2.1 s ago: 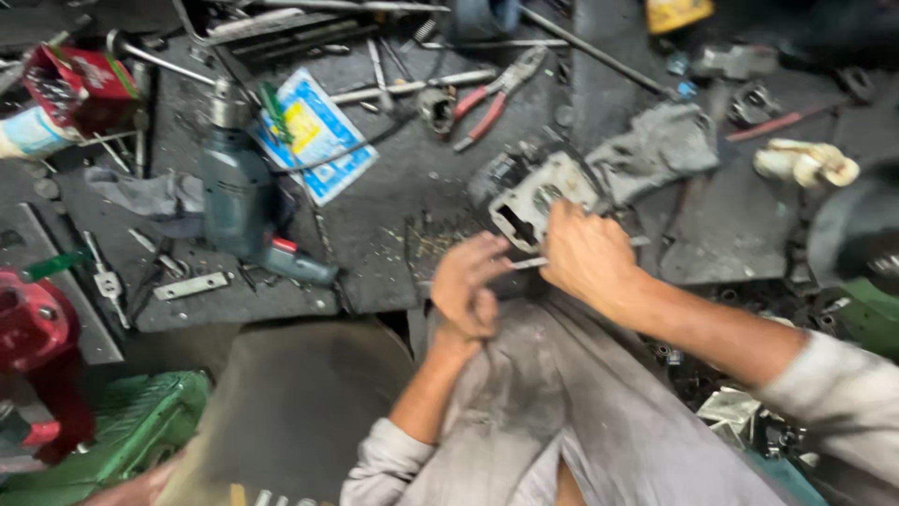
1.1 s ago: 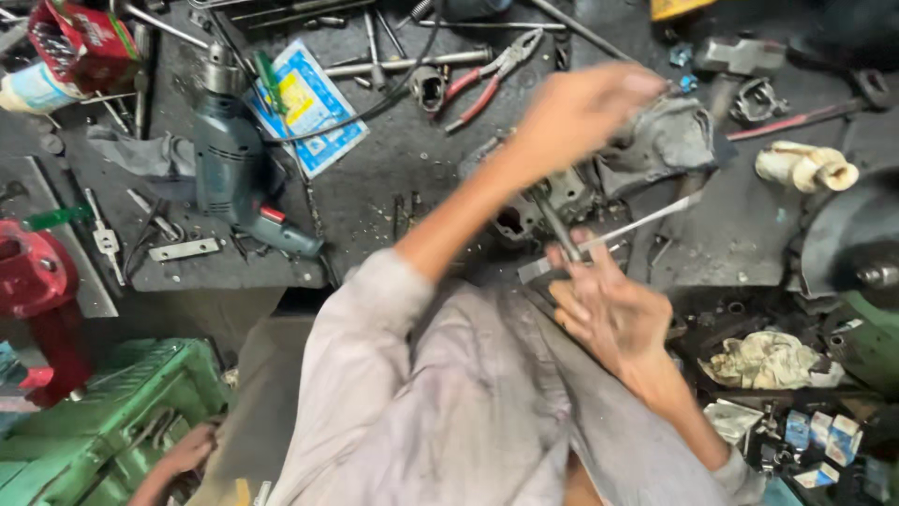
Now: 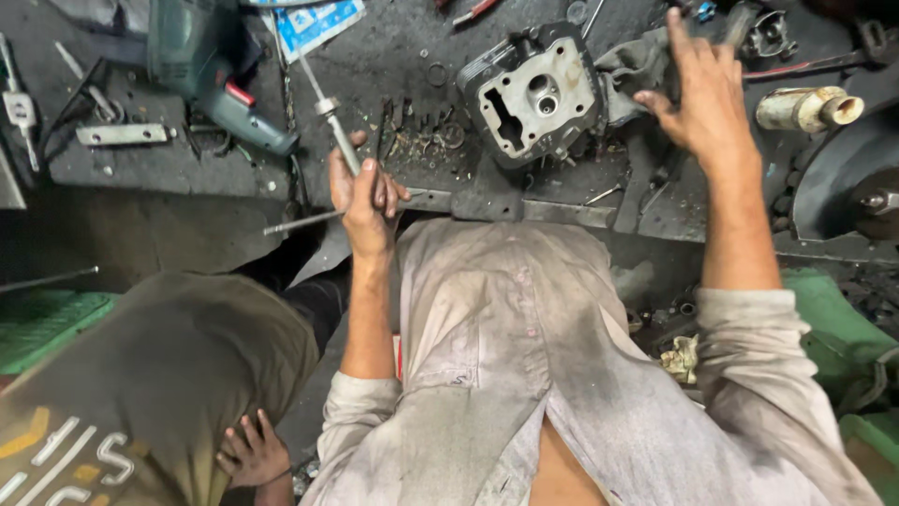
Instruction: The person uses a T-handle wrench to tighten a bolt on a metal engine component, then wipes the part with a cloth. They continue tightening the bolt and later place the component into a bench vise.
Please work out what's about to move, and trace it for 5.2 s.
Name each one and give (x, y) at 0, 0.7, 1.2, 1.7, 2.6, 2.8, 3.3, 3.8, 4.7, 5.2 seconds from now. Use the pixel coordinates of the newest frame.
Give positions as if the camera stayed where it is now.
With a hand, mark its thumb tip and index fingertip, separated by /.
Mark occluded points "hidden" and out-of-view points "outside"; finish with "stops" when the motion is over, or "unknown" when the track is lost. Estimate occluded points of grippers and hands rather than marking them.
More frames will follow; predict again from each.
steel T-handle wrench: (339, 136) (442, 140) (468, 143) (459, 137) (454, 136) (453, 140) (452, 129) (451, 145) (434, 162) (218, 166)
grey wiping cloth: (639, 70) (663, 75) (569, 79) (510, 91) (529, 76) (663, 78) (524, 62) (708, 85) (708, 85) (696, 84)
left hand: (368, 160)/(364, 134) (466, 183)/(457, 144) (485, 190)/(480, 154) (478, 187)/(474, 150) (467, 182)/(467, 139) (466, 181)/(466, 143) (461, 177)/(463, 143) (441, 159)/(456, 147) (367, 137)/(417, 98) (221, 174)/(238, 156)
right hand: (639, 101)/(676, 17) (668, 105)/(713, 30) (598, 106)/(592, 100) (539, 163)/(545, 97) (516, 106)/(529, 69) (686, 109)/(679, 97) (522, 116)/(528, 91) (645, 158)/(678, 111) (492, 229)/(476, 171) (673, 70)/(741, 9)

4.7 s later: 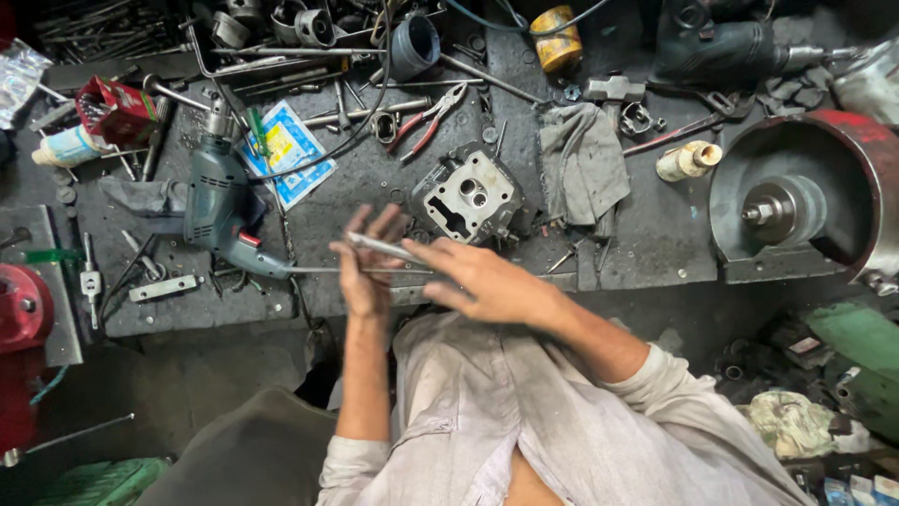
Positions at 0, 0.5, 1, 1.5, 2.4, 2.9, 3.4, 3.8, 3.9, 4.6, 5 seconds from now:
metal engine cylinder head: (469, 194) (469, 194) (469, 194) (469, 194) (469, 194) (469, 194) (469, 194) (469, 194) (471, 201) (446, 212) (445, 209)
steel T-handle wrench: (382, 249) (225, 284) (205, 348) (228, 341) hidden hidden hidden hidden hidden hidden hidden
grey wiping cloth: (583, 162) (569, 156) (627, 214) stops
left hand: (331, 241)/(370, 209) (227, 290)/(241, 275) (167, 330)/(208, 346) (195, 313)/(209, 336) (257, 292)/(263, 283) (385, 217)/(409, 204) (283, 79)/(278, 68) (419, 141)/(422, 128) (447, 177)/(448, 156) (455, 275)/(410, 215) (486, 252)/(415, 207)
right hand: (430, 287)/(409, 246) (559, 151)/(585, 104) (635, 165)/(645, 128) (585, 120)/(598, 107) (566, 102)/(582, 93) (499, 139)/(512, 120) (512, 204)/(508, 198) (516, 234)/(522, 229) (504, 241)/(517, 231) (482, 218)/(492, 202) (499, 174)/(491, 156)

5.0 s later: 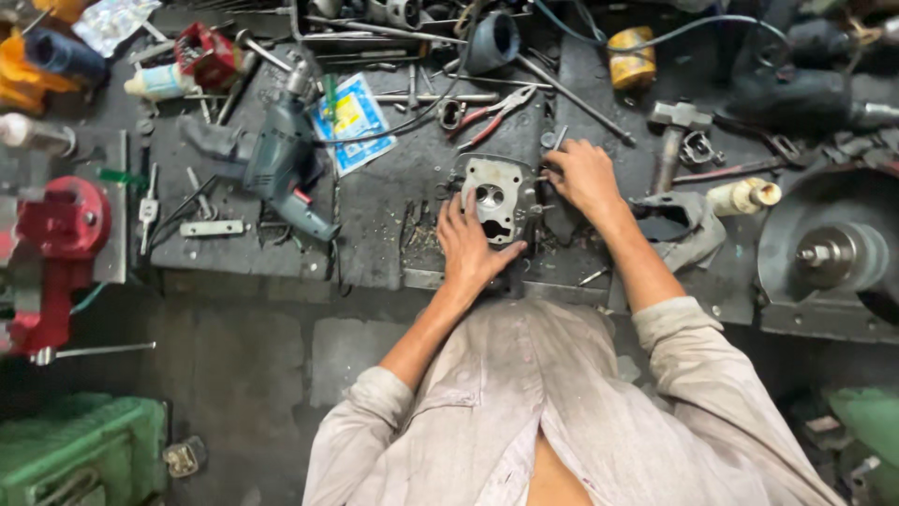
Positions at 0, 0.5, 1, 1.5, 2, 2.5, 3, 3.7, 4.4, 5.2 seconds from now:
metal engine cylinder head: (494, 198) (495, 196) (493, 206) (490, 206) (530, 176) (519, 176) (519, 171) (539, 133) (550, 121) (553, 123)
thin steel engine valve: (558, 143) (566, 232) (731, 204) (621, 213) (576, 184) (527, 174) hidden hidden hidden hidden
left hand: (526, 248)/(467, 190) (548, 242)/(553, 223) (473, 221)/(492, 164) (439, 231)/(512, 159) (533, 216)/(472, 167) (515, 224)/(477, 164) (516, 220)/(484, 163) (544, 107)/(502, 127) (531, 150)/(535, 78) (551, 160)/(535, 78)
right hand: (552, 177)/(548, 158) (573, 240)/(574, 230) (754, 193)/(762, 172) (596, 229)/(595, 210) (570, 189)/(584, 183) (533, 167)/(542, 162) (533, 192)/(525, 165) (546, 80)/(551, 87) (550, 77)/(559, 83) (556, 70)/(560, 90)

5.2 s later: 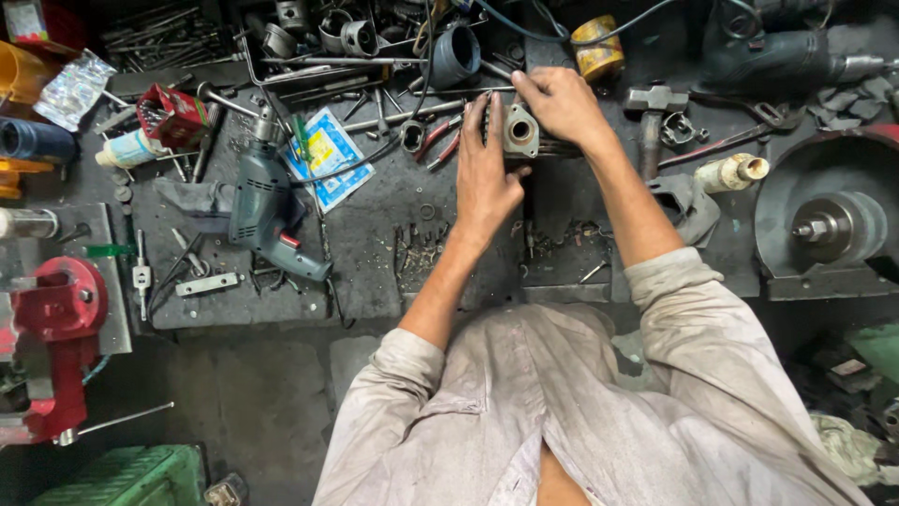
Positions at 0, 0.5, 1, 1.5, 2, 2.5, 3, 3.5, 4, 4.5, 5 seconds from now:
metal engine cylinder head: (520, 129) (518, 129) (512, 132) (514, 133) (523, 123) (529, 113) (529, 112) (531, 113) (527, 121) (524, 129) (524, 129)
left hand: (523, 168)/(492, 93) (531, 172)/(488, 90) (498, 167)/(486, 97) (522, 176)/(483, 101) (521, 158)/(483, 90) (525, 160)/(493, 88) (554, 179)/(501, 94) (538, 161)/(498, 90) (515, 163)/(488, 99) (542, 174)/(495, 107) (524, 173)/(495, 107)
right hand: (514, 74)/(522, 93) (523, 66)/(516, 82) (517, 73)/(509, 77) (517, 76)/(521, 90) (528, 64)/(525, 74) (526, 64)/(526, 74) (523, 60)/(533, 79) (524, 58)/(527, 83) (526, 71)/(520, 80) (513, 75)/(513, 85) (511, 75)/(509, 88)

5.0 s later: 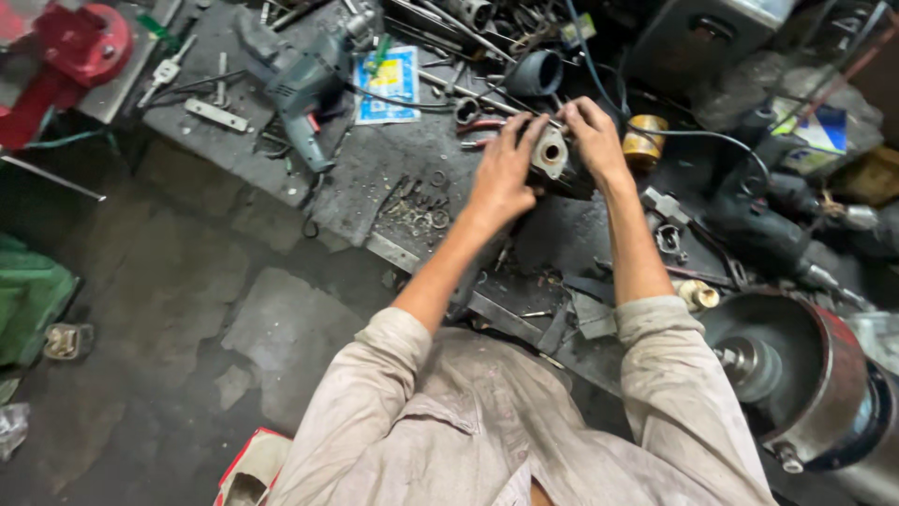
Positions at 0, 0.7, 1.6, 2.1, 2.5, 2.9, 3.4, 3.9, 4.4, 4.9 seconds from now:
metal engine cylinder head: (553, 153) (549, 151) (498, 197) (500, 207) (495, 205) (487, 203) (485, 202) (492, 212) (461, 237) (233, 256)
left hand: (533, 186)/(544, 112) (547, 174)/(526, 108) (476, 218)/(471, 214) (470, 216)/(472, 220) (468, 210)/(470, 213) (447, 211)/(447, 213) (458, 218)/(442, 185) (474, 249)/(444, 180) (435, 254)/(425, 247) (220, 298)/(201, 295)
right hand: (568, 109)/(561, 120) (561, 112)/(557, 117) (485, 203)/(492, 193) (745, 130)/(767, 132) (599, 211)/(592, 209) (633, 173)/(640, 170) (661, 170)/(665, 168) (524, 272)/(530, 257) (498, 249)/(510, 249) (280, 207)/(275, 213)

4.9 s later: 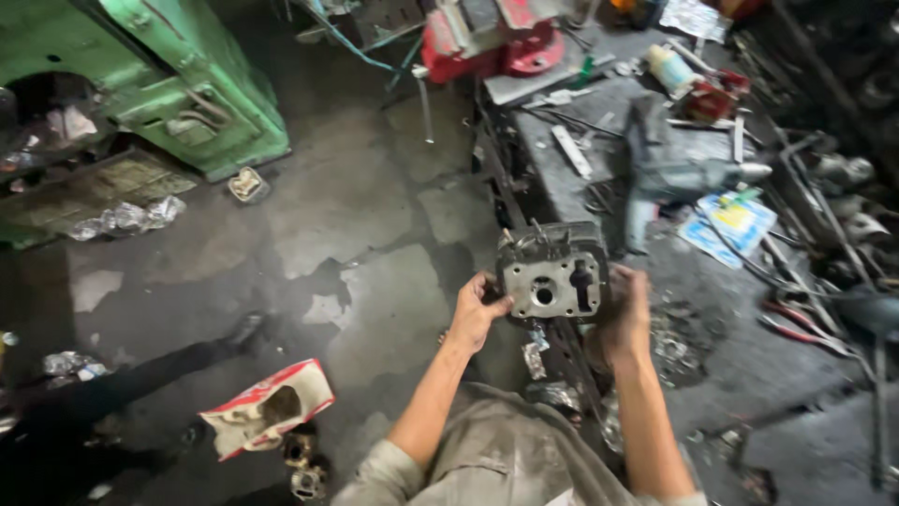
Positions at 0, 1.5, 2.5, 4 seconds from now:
metal engine cylinder head: (553, 278) (428, 27) (422, 20) outside
left hand: (514, 298)/(504, 286) (391, 33)/(393, 34) outside/(439, 3) outside
right hand: (634, 277)/(610, 272) (467, 10)/(477, 20) outside/(469, 11) (427, 110)/(437, 119)

